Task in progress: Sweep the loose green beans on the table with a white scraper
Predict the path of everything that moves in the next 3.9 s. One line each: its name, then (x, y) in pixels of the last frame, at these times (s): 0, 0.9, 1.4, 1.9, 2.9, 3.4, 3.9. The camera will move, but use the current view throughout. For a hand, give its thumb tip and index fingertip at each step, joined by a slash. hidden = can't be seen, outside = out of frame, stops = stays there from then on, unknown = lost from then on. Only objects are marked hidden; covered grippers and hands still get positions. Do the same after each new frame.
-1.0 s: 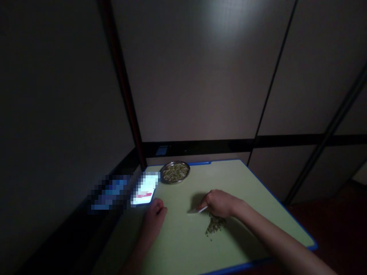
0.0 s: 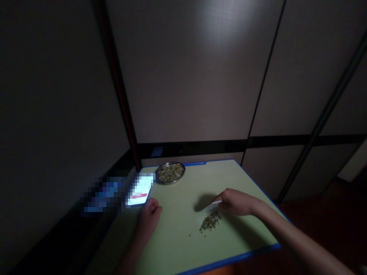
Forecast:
white plastic scraper: (210, 208) (208, 219) (203, 219) (201, 220) (195, 227) (203, 237) (206, 244)
right hand: (223, 209)/(216, 214) (212, 217)/(208, 212) (207, 218)/(203, 212) (205, 219)/(200, 212) (198, 223)/(192, 221) (201, 234)/(196, 231) (204, 242)/(199, 238)

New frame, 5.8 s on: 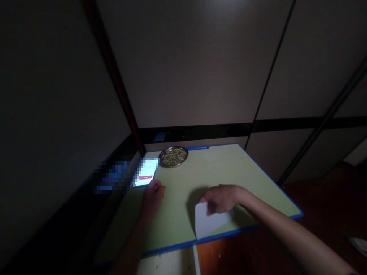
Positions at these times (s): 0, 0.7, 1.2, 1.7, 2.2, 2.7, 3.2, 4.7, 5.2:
white plastic scraper: (211, 220) (230, 188) (218, 195) (216, 195) (218, 196) (224, 181) (228, 186) (242, 178) (239, 194)
right hand: (210, 216)/(205, 217) (234, 185)/(233, 188) (223, 190)/(222, 193) (221, 190)/(220, 194) (223, 192)/(223, 195) (229, 177)/(229, 180) (228, 177)/(226, 171) (250, 179)/(245, 180) (252, 197)/(243, 199)

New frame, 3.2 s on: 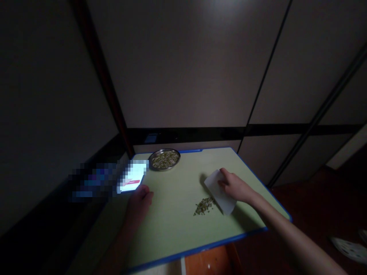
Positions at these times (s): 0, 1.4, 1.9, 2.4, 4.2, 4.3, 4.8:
white plastic scraper: (220, 192) (235, 184) (231, 200) (236, 196) (228, 208) (229, 207) (226, 211)
right hand: (221, 183)/(219, 176) (243, 184)/(238, 186) (244, 204)/(236, 206) (245, 202)/(240, 205) (237, 209)/(233, 210) (236, 206)/(233, 208) (226, 204)/(222, 205)

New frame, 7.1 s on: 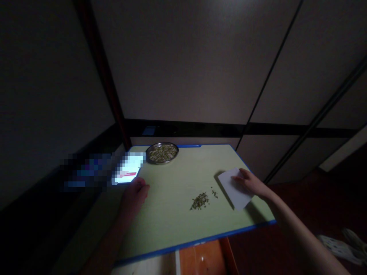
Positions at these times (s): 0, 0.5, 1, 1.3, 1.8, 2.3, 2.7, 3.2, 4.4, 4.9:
white plastic scraper: (235, 189) (228, 191) (224, 185) (223, 182) (211, 171) (209, 172) (217, 166) (207, 169) (222, 179) (228, 186)
right hand: (233, 177)/(235, 174) (228, 179)/(228, 176) (224, 175)/(225, 173) (222, 171)/(223, 169) (211, 161)/(213, 157) (208, 164)/(209, 159) (217, 156)/(218, 153) (215, 166)/(207, 167) (230, 175)/(224, 180) (239, 182)/(229, 185)

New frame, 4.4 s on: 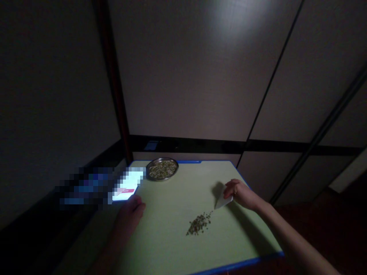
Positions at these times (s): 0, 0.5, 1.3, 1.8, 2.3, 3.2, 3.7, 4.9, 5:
white plastic scraper: (222, 199) (229, 208) (234, 209) (231, 229) (215, 252) (210, 215) (207, 210) (194, 198) (195, 195)
right hand: (230, 196)/(224, 201) (240, 204)/(230, 207) (234, 203)/(229, 196) (230, 221)/(224, 212) (211, 243)/(205, 234) (211, 194)/(208, 189) (212, 194)/(209, 187) (200, 183)/(200, 177) (200, 180)/(200, 175)

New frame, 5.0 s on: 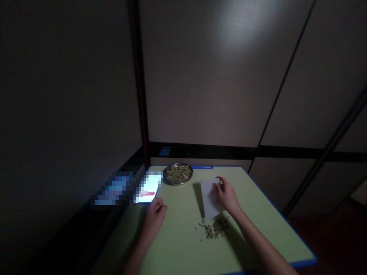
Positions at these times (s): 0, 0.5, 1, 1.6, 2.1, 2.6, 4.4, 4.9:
white plastic scraper: (211, 199) (193, 209) (203, 201) (205, 200) (207, 201) (214, 198) (238, 198) (243, 215)
right hand: (216, 184)/(215, 179) (196, 192)/(196, 188) (205, 187)/(205, 184) (208, 185)/(208, 183) (208, 187)/(208, 187) (216, 186)/(217, 185) (245, 204)/(240, 206) (253, 227)/(238, 218)

